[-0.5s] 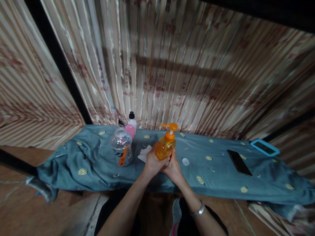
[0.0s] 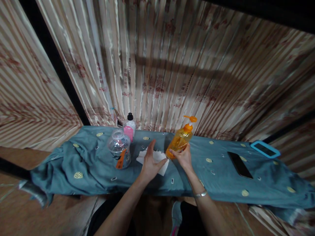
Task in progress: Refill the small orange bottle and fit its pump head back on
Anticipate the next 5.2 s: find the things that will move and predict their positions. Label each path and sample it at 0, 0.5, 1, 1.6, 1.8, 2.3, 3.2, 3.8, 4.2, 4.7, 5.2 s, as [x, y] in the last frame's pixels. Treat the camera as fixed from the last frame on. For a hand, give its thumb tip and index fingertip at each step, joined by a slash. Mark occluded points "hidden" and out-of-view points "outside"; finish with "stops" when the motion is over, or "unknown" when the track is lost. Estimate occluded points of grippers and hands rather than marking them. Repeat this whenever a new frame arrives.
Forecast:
orange pump bottle: [180, 140] [185, 133] stops
clear bottle with pink liquid: [129, 130] [129, 130] [129, 130] [129, 130] [129, 130] [141, 133] [157, 148] [158, 150] stops
black bottle cap: [130, 117] [130, 117] [130, 117] [130, 117] [130, 117] [147, 116] [162, 139] [167, 140] [163, 141] [167, 139] [166, 142]
left hand: [165, 158]/[156, 141] [154, 160]/[147, 144] [150, 162]/[148, 149] [137, 159]/[120, 145] [145, 164]/[136, 149] [145, 164]/[138, 149] unknown
right hand: [170, 149]/[182, 142] [175, 141]/[189, 136] [177, 145]/[192, 140] [147, 146]/[158, 133] [130, 134]/[142, 120] [140, 130]/[144, 128] [156, 150]/[161, 137] [158, 140]/[161, 138] [156, 144]/[156, 140] [159, 141]/[160, 137] [160, 146]/[161, 140]

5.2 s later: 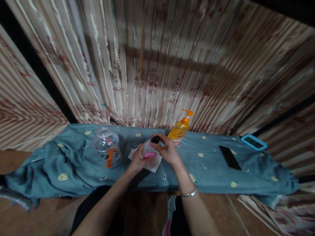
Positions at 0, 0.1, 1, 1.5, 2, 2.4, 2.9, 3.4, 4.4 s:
black bottle cap: [156, 140] [157, 142] [155, 143] [155, 142] [155, 141] [170, 146] [167, 159] stops
left hand: [154, 156]/[149, 147] [154, 157]/[150, 147] [154, 159]/[150, 147] [154, 159]/[150, 147] [154, 158]/[150, 147] [154, 158]/[149, 146] [152, 159]/[146, 143] [153, 155]/[147, 146] [131, 169]/[125, 157]
right hand: [151, 143]/[152, 138] [152, 145]/[151, 139] [153, 146]/[152, 139] [153, 145]/[155, 139] [152, 143]/[155, 137] [166, 149]/[167, 145] [167, 161]/[168, 152] [161, 157]/[164, 148] [162, 167]/[170, 153]

